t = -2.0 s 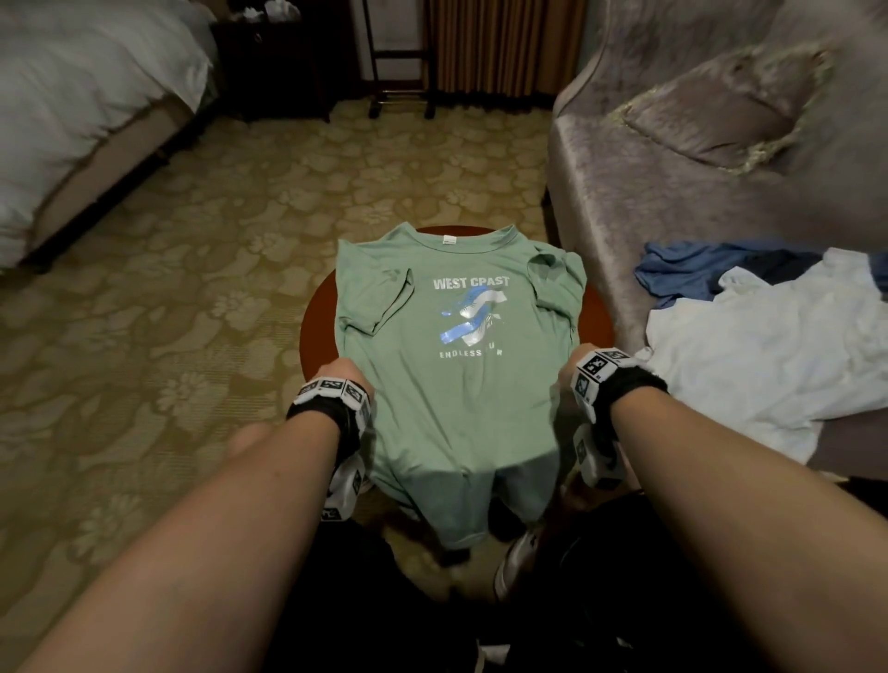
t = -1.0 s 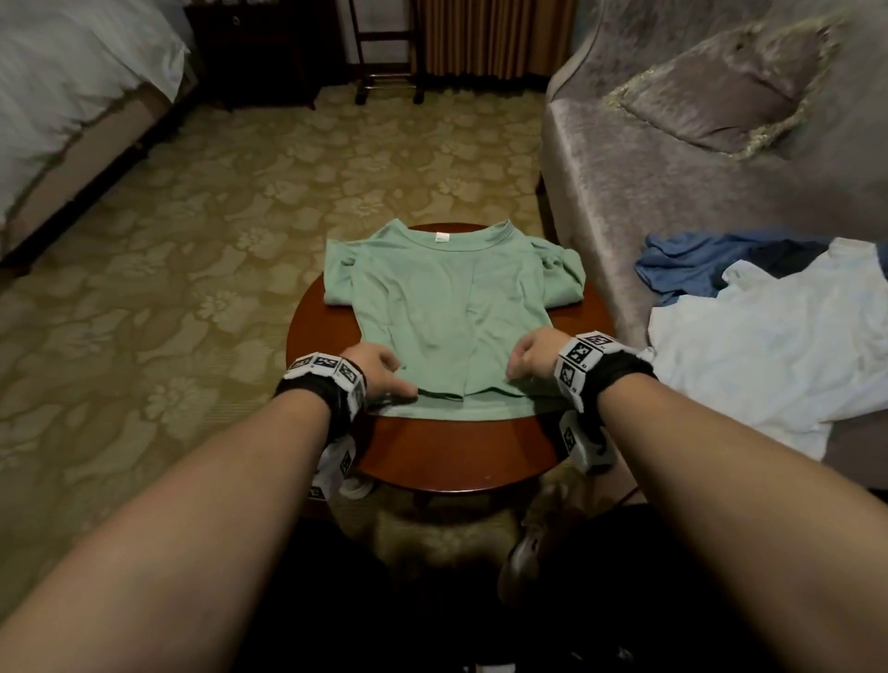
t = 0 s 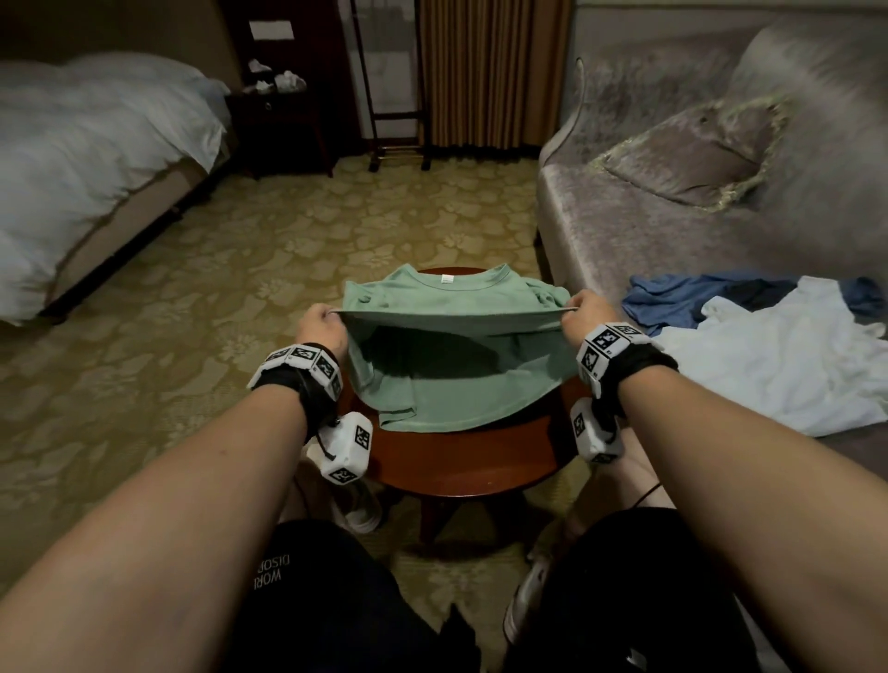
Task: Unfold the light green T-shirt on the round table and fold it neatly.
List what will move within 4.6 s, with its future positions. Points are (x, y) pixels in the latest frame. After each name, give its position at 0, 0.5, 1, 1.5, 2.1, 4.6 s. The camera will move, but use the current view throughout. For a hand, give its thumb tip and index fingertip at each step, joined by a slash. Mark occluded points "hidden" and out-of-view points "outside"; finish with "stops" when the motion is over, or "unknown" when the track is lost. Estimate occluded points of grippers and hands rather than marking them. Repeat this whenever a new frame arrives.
light green T-shirt: (455, 344) (458, 356) (458, 354) (459, 352) (460, 356) (483, 406)
left hand: (329, 312)/(338, 316) (371, 329)/(351, 329) (335, 348)/(341, 356) (364, 328)/(352, 343) (356, 349)/(352, 350) (287, 299)/(285, 293)
right hand: (568, 313)/(567, 313) (607, 284)/(607, 302) (579, 315)/(590, 330) (543, 427)/(566, 405) (579, 366)/(587, 370) (711, 261)/(692, 273)

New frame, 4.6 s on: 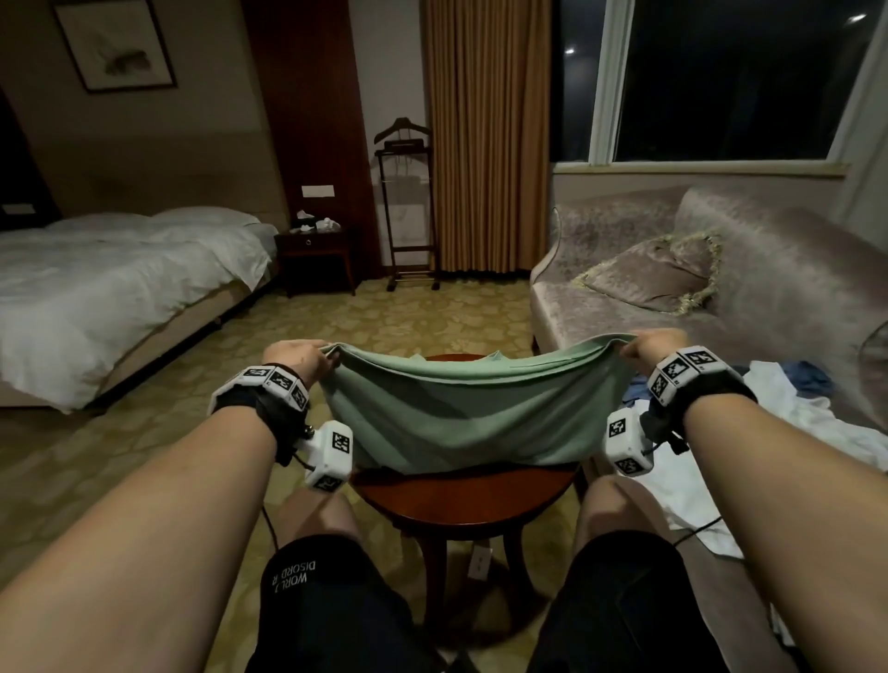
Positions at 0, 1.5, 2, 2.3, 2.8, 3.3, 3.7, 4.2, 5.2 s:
light green T-shirt: (472, 413) (461, 400) (455, 393) (456, 395) (456, 395) (456, 389) stops
left hand: (340, 349)/(336, 349) (330, 349)/(320, 359) (350, 331)/(343, 341) (370, 339)/(346, 343) (387, 393)/(382, 388) (365, 432)/(361, 438) (337, 435)/(346, 433) (348, 441)/(346, 423) (348, 429)/(341, 435)
right hand: (630, 328)/(622, 337) (591, 333)/(592, 348) (553, 317)/(553, 327) (536, 329)/(551, 327) (482, 401)/(498, 399) (454, 432)/(478, 411) (455, 438)/(478, 410) stops

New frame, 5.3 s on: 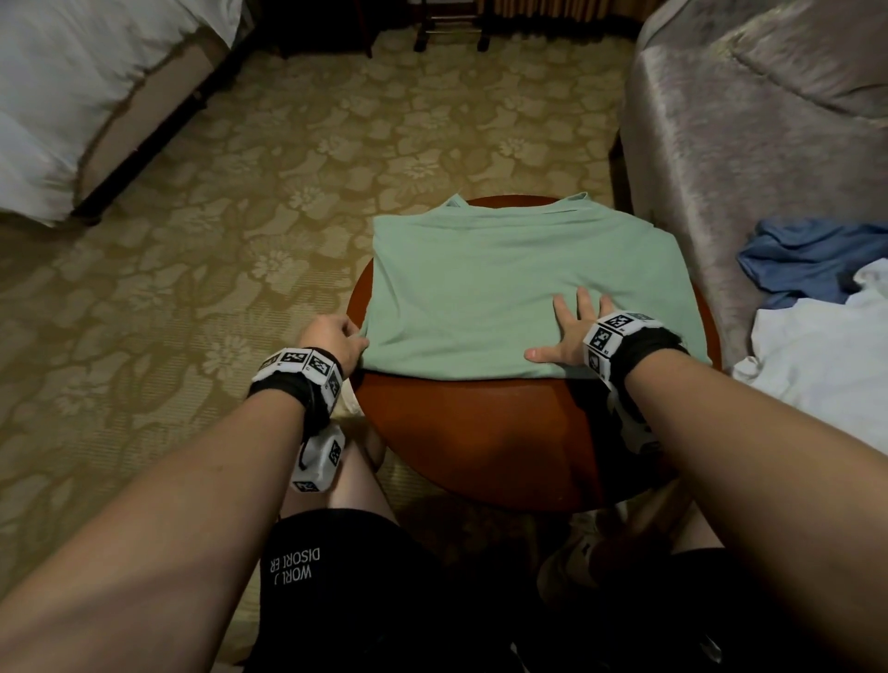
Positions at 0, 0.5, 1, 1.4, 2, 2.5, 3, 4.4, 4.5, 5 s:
light green T-shirt: (527, 289) (527, 292) (524, 318) (517, 323) (509, 327) (509, 330) (516, 338) (598, 327) (599, 328) (539, 324)
left hand: (363, 339)/(355, 343) (429, 338)/(394, 304) (403, 381)/(363, 335) (409, 331)/(366, 312) (403, 301)/(385, 300) (397, 298)/(356, 259) (431, 312)/(415, 277) (604, 361)/(568, 302) (604, 369)/(560, 297) (502, 370)/(491, 280)
right hand: (524, 352)/(559, 297) (527, 361)/(560, 303) (522, 394)/(558, 329) (515, 347)/(537, 299) (492, 345)/(515, 283) (479, 349)/(505, 289) (568, 356)/(581, 317) (645, 343)/(648, 346) (640, 343)/(650, 344) (578, 354)/(577, 321)

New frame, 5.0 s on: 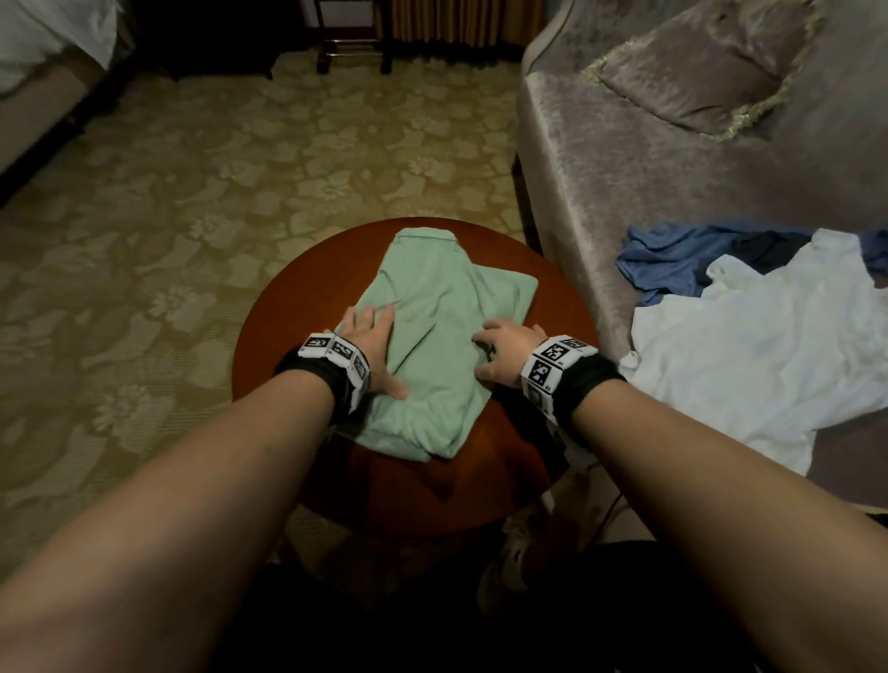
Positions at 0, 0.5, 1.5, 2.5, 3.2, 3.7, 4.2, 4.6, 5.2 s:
light green T-shirt: (433, 344) (404, 353) (421, 354) (419, 356) (419, 356) (422, 359) (403, 358) (400, 361) (459, 371)
left hand: (403, 393)/(386, 304) (341, 351)/(277, 339) (306, 310)/(300, 279) (385, 384)/(351, 330) (377, 369)/(329, 319) (346, 355)/(309, 355) (320, 357)/(302, 324) (334, 326)/(326, 278) (476, 343)/(466, 269)
right hand: (472, 369)/(472, 336) (454, 352)/(485, 343) (524, 271)/(522, 257) (425, 378)/(459, 313) (443, 397)/(477, 323) (439, 399)/(476, 328) (416, 407)/(455, 331) (400, 397)/(441, 341) (502, 303)/(485, 343)

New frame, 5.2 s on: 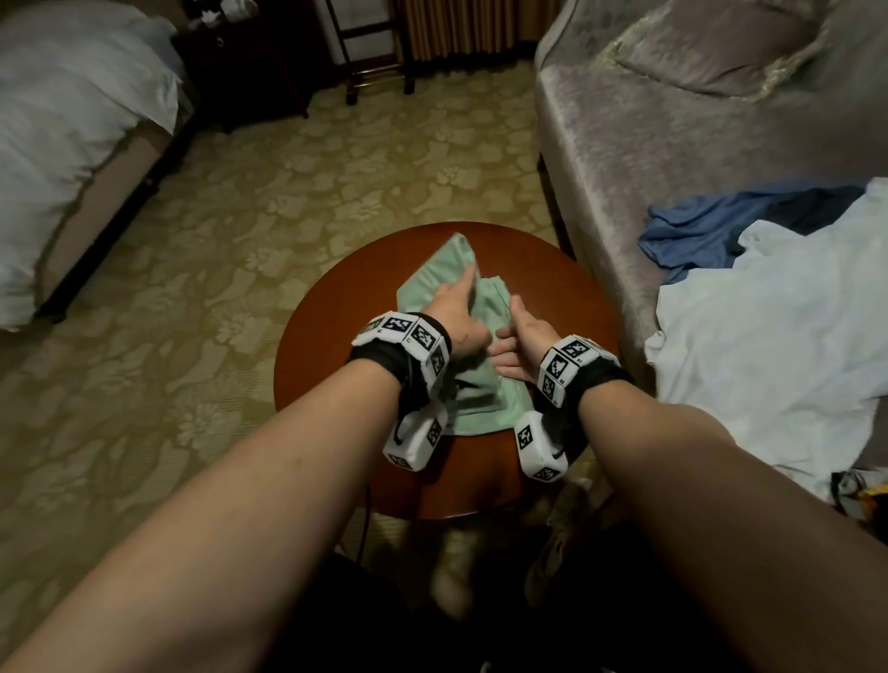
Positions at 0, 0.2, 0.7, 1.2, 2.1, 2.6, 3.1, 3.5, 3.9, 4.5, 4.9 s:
light green T-shirt: (469, 361) (472, 353) (465, 352) (464, 353) (427, 345) (428, 351) (424, 355) (428, 358) (428, 363) (448, 310) (627, 245)
left hand: (482, 333)/(470, 264) (445, 307)/(442, 273) (471, 363)/(422, 324) (459, 375)/(425, 337) (420, 365)/(378, 316) (431, 375)/(381, 327) (425, 381)/(378, 325) (403, 342)/(331, 336) (393, 351)/(353, 354) (411, 286)/(385, 291) (566, 205)/(484, 194)
right hand: (509, 293)/(496, 333) (488, 305)/(485, 337) (508, 338)/(506, 340) (499, 336)/(495, 342) (474, 347)/(505, 315) (473, 325)/(517, 328) (477, 337)/(498, 349) (482, 336)/(501, 345) (488, 326)/(511, 336) (533, 268)/(542, 280) (761, 174)/(765, 205)

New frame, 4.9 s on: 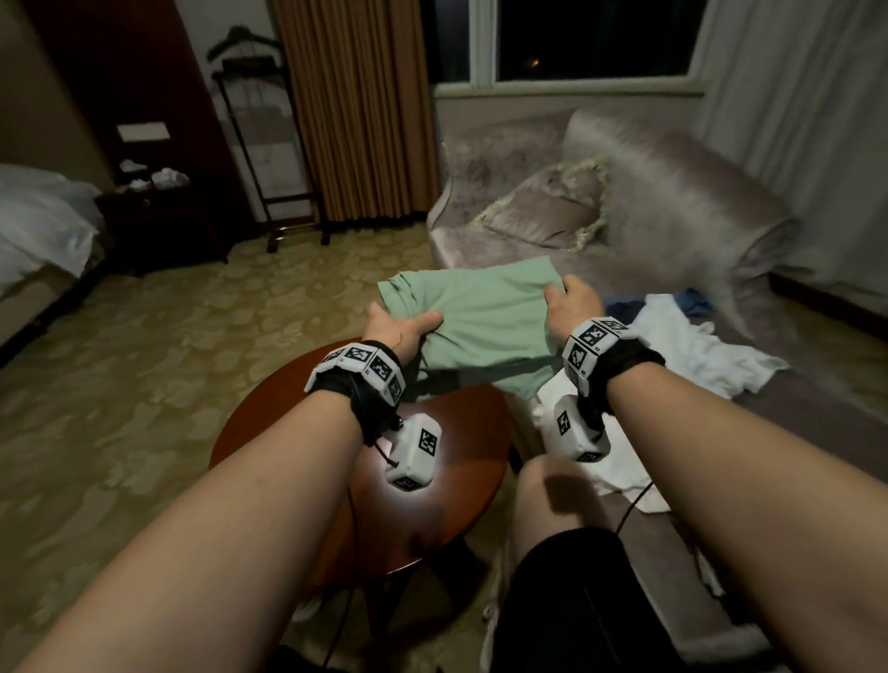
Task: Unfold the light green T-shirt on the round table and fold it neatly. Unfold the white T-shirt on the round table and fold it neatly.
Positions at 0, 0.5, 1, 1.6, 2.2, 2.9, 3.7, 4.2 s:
light green T-shirt: (483, 322) (772, 387) (865, 484) (792, 460) (792, 460) hidden hidden hidden
white T-shirt: (666, 358) (666, 358) (666, 358) (666, 358) (635, 360) (598, 343) (346, 364) (292, 398)
left hand: (448, 305)/(397, 305) (692, 358)/(626, 361) (807, 482)/(719, 473) (690, 402)/(633, 391) (546, 364)/(545, 386) (592, 340)/(548, 329) (217, 131)/(246, 184) (221, 177)/(252, 194)
right hand: (553, 286)/(559, 302) (837, 344)/(833, 347) outside/(883, 455) (751, 401)/(742, 406) (601, 429)/(612, 416) (582, 267)/(573, 281) (264, 104)/(273, 136) (294, 257)/(294, 262)

